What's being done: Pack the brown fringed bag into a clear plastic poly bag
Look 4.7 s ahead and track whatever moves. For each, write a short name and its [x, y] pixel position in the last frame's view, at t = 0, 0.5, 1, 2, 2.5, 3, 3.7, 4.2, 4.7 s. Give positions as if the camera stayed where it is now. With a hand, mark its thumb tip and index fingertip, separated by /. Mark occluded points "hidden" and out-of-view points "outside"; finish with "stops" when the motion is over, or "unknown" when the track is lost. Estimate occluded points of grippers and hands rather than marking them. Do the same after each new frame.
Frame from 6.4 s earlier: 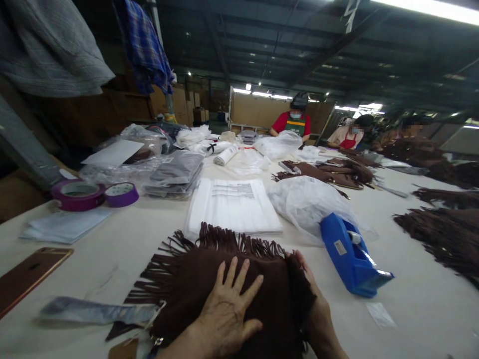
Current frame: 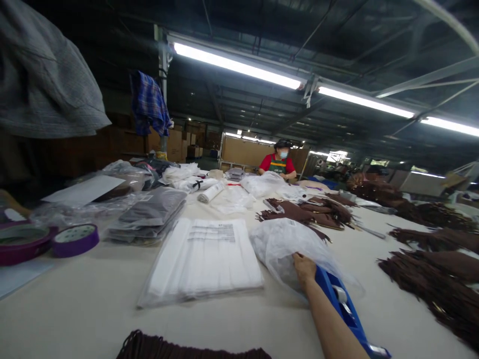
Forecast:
brown fringed bag: [191, 352] [191, 352] [191, 352] [191, 352] [191, 352] outside outside outside outside
small clear plastic packet: hidden [260, 319] outside outside outside outside outside outside outside
right hand: [289, 248]/[291, 252] [281, 326]/[283, 335] unknown

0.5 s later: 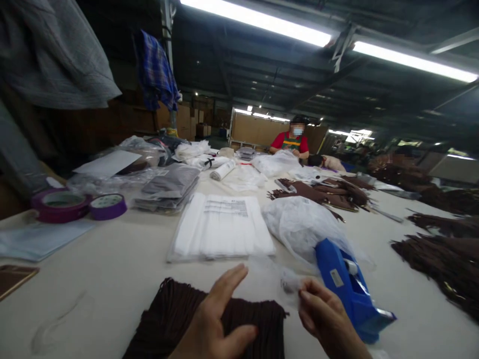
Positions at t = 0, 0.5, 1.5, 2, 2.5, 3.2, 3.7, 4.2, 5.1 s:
brown fringed bag: [206, 327] [206, 327] [206, 327] [206, 327] outside outside outside outside [215, 358]
small clear plastic packet: [275, 281] [242, 348] [219, 342] [237, 338] [214, 328] [215, 327] [234, 325] [236, 327] [245, 325]
left hand: [254, 317]/[247, 271] [219, 346]/[219, 346] [205, 345]/[211, 353] outside/[228, 327] unknown

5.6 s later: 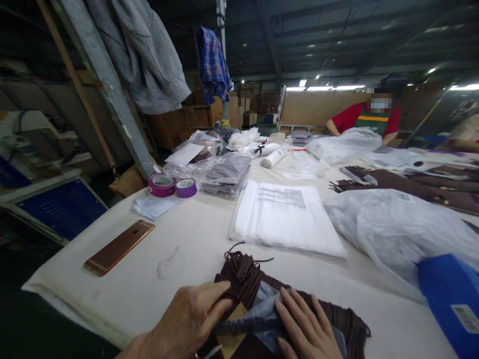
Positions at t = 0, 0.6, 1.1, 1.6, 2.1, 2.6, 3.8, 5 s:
brown fringed bag: [281, 324] [246, 295] stops
small clear plastic packet: [281, 311] [272, 302] stops
left hand: [228, 300]/[235, 292] [263, 237]/[264, 229] [270, 240]/[273, 225] [280, 241]/[275, 230] [287, 243]/[282, 232] [285, 231]/[285, 234] [285, 231]/[285, 234] [272, 224]/[273, 229]
right hand: [285, 328]/[275, 301] [292, 233]/[290, 235] [295, 235]/[294, 235] [295, 229]/[293, 234] [296, 228]/[295, 230] [295, 228]/[295, 229] [299, 234]/[296, 238] [298, 230]/[291, 227]

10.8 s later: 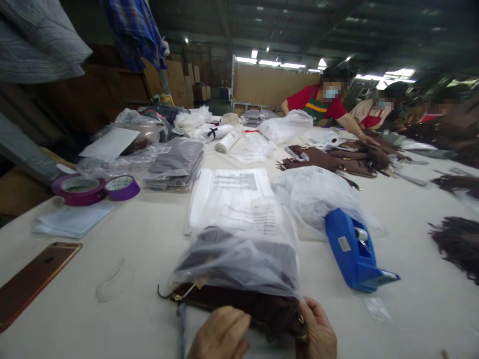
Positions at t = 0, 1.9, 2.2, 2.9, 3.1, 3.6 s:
brown fringed bag: [239, 279] [233, 271] [229, 273] [233, 268] [226, 268] [202, 268]
clear printed poly bag: [243, 249] [245, 248] [240, 257] [243, 246] [239, 248] [216, 235]
left hand: [236, 347]/[245, 325] [293, 328]/[298, 318] [282, 323]/[289, 313] [165, 290]/[164, 269] [156, 297]/[161, 273] [164, 305]/[171, 284]

